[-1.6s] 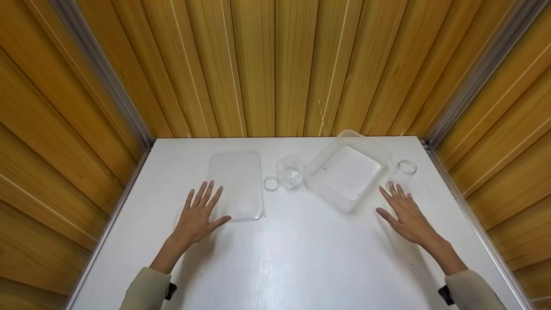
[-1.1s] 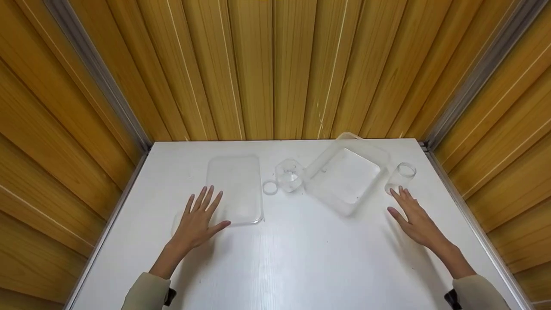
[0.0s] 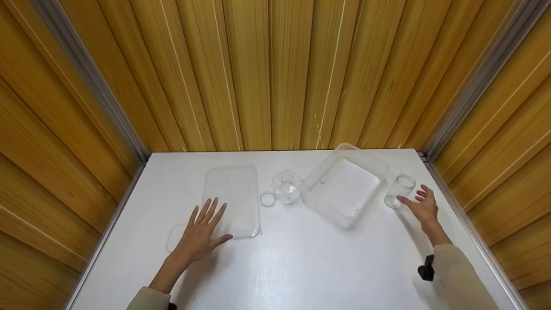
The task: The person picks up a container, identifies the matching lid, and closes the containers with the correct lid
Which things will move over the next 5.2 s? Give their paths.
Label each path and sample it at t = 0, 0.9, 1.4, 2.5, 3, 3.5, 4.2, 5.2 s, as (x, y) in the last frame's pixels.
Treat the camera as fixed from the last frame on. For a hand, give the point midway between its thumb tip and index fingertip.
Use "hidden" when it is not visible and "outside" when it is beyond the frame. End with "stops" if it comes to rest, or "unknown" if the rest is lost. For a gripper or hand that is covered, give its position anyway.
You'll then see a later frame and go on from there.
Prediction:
clear cylindrical jar: (399, 191) (401, 193) (403, 202) (384, 201) (358, 203) (327, 211) (306, 228) (305, 227)
left hand: (232, 223) (233, 225) (236, 229) (242, 230) (241, 232) (241, 234) (245, 235) (264, 203)
right hand: (416, 194) (404, 196) (407, 205) (387, 205) (362, 206) (331, 214) (311, 232) (309, 239)

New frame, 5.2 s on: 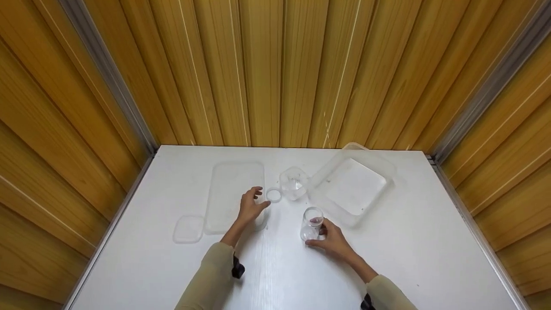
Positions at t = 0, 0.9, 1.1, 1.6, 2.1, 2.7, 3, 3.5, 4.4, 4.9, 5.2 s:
small round clear lid: (274, 195) (274, 196) (274, 196) (272, 203) (278, 204) (285, 205) (289, 207) (293, 208) (311, 212) stops
left hand: (271, 198) (279, 198) (280, 198) (278, 206) (283, 206) (292, 205) (295, 210) (303, 210) (318, 215) stops

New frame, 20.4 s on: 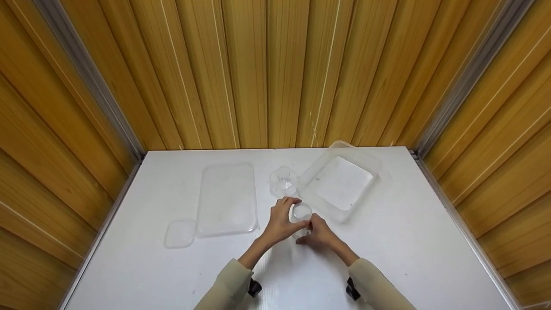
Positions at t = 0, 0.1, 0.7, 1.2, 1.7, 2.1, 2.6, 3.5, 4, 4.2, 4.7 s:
clear cylindrical jar: (301, 222) (301, 223) (301, 222) (301, 223) (300, 222) (300, 222) (300, 223) (316, 226) (385, 194) (405, 188) (427, 201)
small round clear lid: (302, 212) (302, 212) (302, 211) (302, 212) (301, 212) (301, 212) (302, 213) (315, 216) (392, 186) (414, 178) (436, 192)
left hand: (310, 214) (310, 215) (309, 215) (310, 216) (309, 215) (308, 216) (305, 215) (283, 218) (280, 223) (280, 223) (292, 218)
right hand: (305, 234) (305, 235) (304, 232) (301, 232) (298, 231) (300, 232) (301, 233) (319, 235) (381, 204) (402, 199) (426, 211)

